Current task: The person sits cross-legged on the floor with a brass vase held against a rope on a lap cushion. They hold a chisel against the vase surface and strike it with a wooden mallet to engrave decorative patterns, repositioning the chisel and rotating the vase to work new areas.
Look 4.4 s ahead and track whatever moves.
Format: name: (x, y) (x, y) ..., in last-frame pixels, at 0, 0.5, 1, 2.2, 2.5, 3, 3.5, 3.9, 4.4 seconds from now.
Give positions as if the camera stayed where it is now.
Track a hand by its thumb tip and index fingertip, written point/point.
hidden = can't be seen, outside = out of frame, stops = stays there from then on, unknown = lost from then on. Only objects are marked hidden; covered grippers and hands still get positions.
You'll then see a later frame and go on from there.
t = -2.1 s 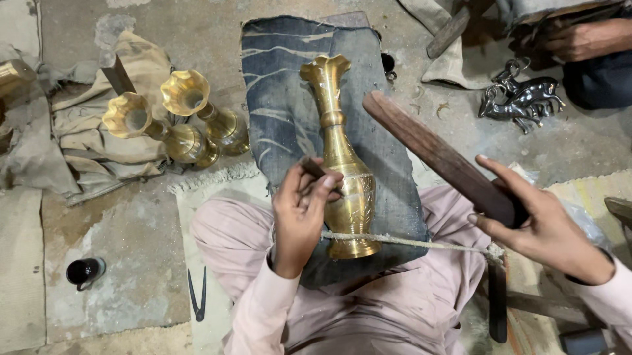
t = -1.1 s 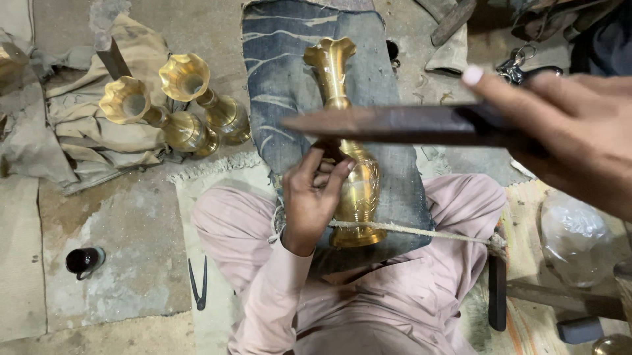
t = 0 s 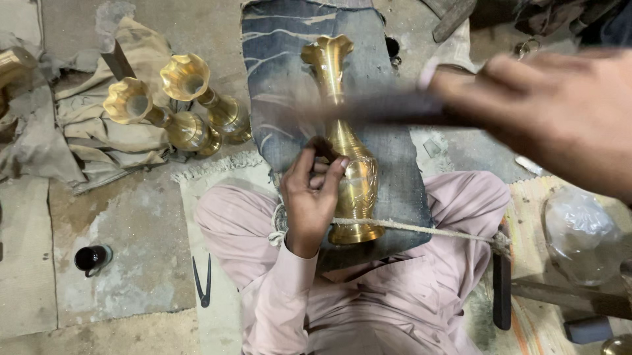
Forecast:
dark wooden mallet: (380, 108) (385, 35) (380, 114) (374, 42) (377, 40) (347, 63) (347, 96) (356, 117) (351, 133)
small metal chisel: (329, 154) (324, 154) (326, 160) (324, 161) (324, 162) (326, 167) (326, 171) (327, 174) (327, 177)
left hand: (341, 161)/(330, 145) (338, 161)/(324, 143) (340, 161)/(330, 155) (336, 166)/(321, 151) (337, 166)/(321, 148) (337, 171)/(323, 156) (336, 174)/(324, 162) (338, 176)/(328, 171) (338, 180)/(326, 173)
right hand: (482, 113)/(434, 71) (465, 111)/(461, 32) (467, 89)/(458, 47) (467, 92)/(460, 39) (458, 95)/(444, 39) (441, 121)/(429, 52) (450, 136)/(426, 79) (462, 125)/(434, 82) (448, 149)/(427, 88)

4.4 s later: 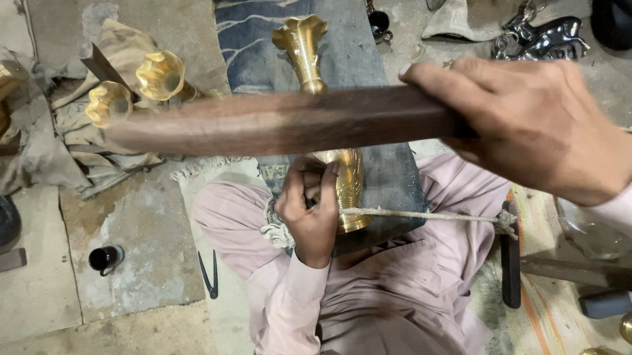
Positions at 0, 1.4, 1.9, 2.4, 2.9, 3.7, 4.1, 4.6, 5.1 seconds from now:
dark wooden mallet: (331, 119) (347, 159) (372, 135) (406, 153) (425, 111) (366, 102) (376, 104) (347, 101) (346, 95)
small metal chisel: (318, 166) hidden (326, 181) (321, 169) (315, 156) (315, 154) (315, 155) (316, 160) (316, 162)
left hand: (329, 168)/(316, 161) (333, 182)/(322, 174) (338, 176)/(321, 167) (333, 179)/(326, 170) (328, 161)/(313, 142) (325, 159)/(307, 139) (327, 158)/(316, 154) (325, 165)/(310, 149) (327, 167)/(313, 154)
right hand: (434, 128)/(406, 64) (435, 131)/(412, 94) (490, 140)/(472, 76) (484, 139)/(449, 99) (498, 109)/(481, 87) (443, 87)/(413, 50) (447, 87)/(405, 52) (449, 112)/(417, 60) (440, 123)/(409, 72)

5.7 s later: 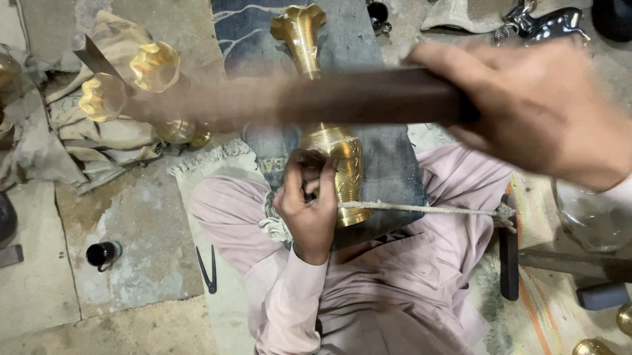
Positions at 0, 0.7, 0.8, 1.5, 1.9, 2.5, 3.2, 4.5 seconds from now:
dark wooden mallet: (341, 97) (344, 111) (372, 127) (379, 128) (372, 140) (374, 138) (437, 132) (490, 137)
small metal chisel: (316, 161) (318, 163) (319, 170) (323, 172) (325, 175) (328, 181) (307, 187) (317, 228)
left hand: (327, 163)/(309, 152) (332, 165)/(312, 151) (335, 163)/(318, 157) (337, 168)/(326, 171) (336, 173)/(324, 163) (339, 176)/(323, 169) (323, 179)/(310, 173) (329, 224)/(331, 206)
right hand: (442, 113)/(403, 62) (429, 117)/(400, 59) (445, 93)/(405, 69) (466, 115)/(427, 80) (453, 114)/(405, 79) (454, 122)/(427, 59) (515, 138)/(503, 84) (459, 191)/(474, 186)

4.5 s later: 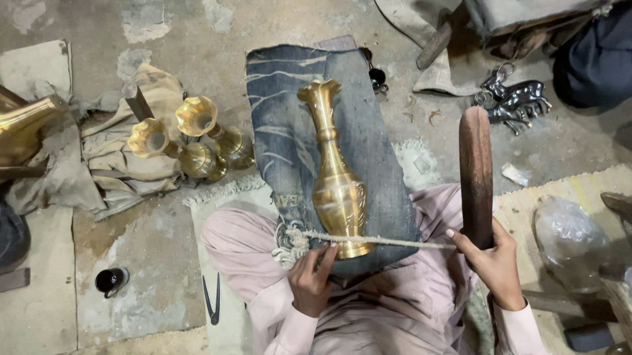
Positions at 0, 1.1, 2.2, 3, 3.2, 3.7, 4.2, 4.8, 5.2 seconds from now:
dark wooden mallet: (476, 182) (452, 120) (313, 166) (322, 157) (305, 161) (313, 163) (345, 143) (368, 158) (431, 128)
small metal chisel: (321, 260) (313, 208) (314, 214) (313, 218) (313, 218) (315, 220) (320, 208) (326, 194) (330, 184)
left hand: (332, 257)/(335, 239) (325, 208)/(315, 202) (331, 209)/(321, 209) (329, 211)/(323, 216) (328, 211)/(320, 213) (331, 214)/(325, 218) (335, 216)/(323, 217) (317, 214)/(315, 208) (343, 194)/(337, 180)
right hand: (451, 230)/(465, 226) (477, 177)/(479, 125) (327, 141)/(318, 119) (331, 139)/(308, 124) (337, 133)/(308, 127) (340, 137)/(320, 130) (343, 127)/(317, 124) (387, 133)/(350, 124) (493, 117)/(459, 92)

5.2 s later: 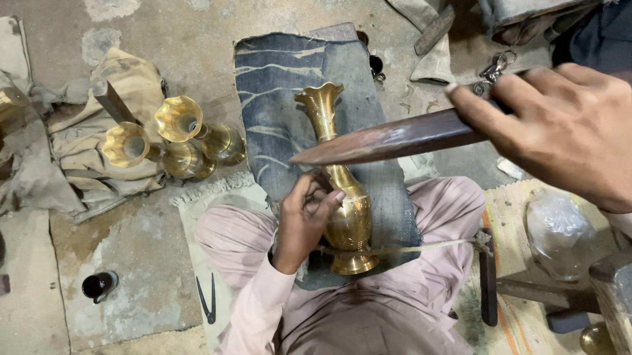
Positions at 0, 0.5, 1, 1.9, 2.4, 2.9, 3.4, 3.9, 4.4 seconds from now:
dark wooden mallet: (434, 131) (410, 129) (399, 140) (436, 184) (497, 189) (495, 196) (488, 225) (504, 185) (422, 154)
small metal chisel: (326, 184) (329, 185) (338, 178) (369, 194) (373, 201) (378, 199) (382, 204) (376, 200) (356, 182)
left hand: (339, 194)/(333, 179) (342, 193)/(335, 176) (347, 193)/(344, 170) (361, 213)/(376, 191) (363, 219)/(383, 198) (367, 218)/(399, 191) (368, 221)/(402, 201) (366, 219)/(391, 193) (357, 200)/(358, 169)
right hand: (500, 122)/(466, 94) (438, 126)/(431, 93) (441, 150)/(431, 110) (442, 201)/(466, 175) (452, 216)/(471, 195) (450, 245)/(469, 233) (466, 244)/(513, 220) (452, 225)/(486, 187) (448, 179)/(442, 125)

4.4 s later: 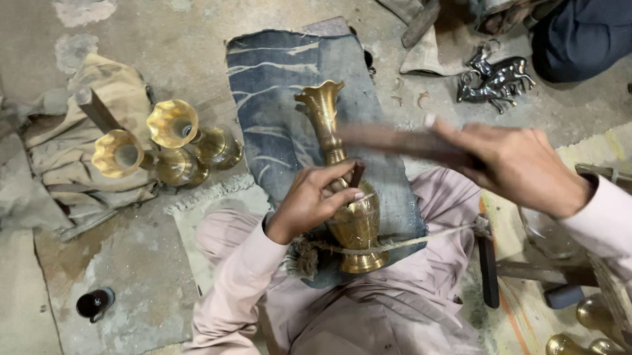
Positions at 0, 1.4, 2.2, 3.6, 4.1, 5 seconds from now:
dark wooden mallet: (420, 145) (462, 202) (475, 209) (453, 196) (446, 178) (457, 204)
small metal chisel: (355, 177) (371, 199) (367, 208) (300, 188) (284, 169) (287, 155)
left hand: (358, 195)/(357, 164) (367, 213)/(387, 188) (359, 223)/(379, 198) (313, 197)/(303, 178) (296, 157)/(301, 162) (309, 146)/(297, 151)
right hand: (446, 167)/(439, 115) (448, 219)/(473, 181) (453, 225)/(471, 198) (440, 239)/(458, 198) (435, 231)/(440, 191) (457, 235)/(446, 206)

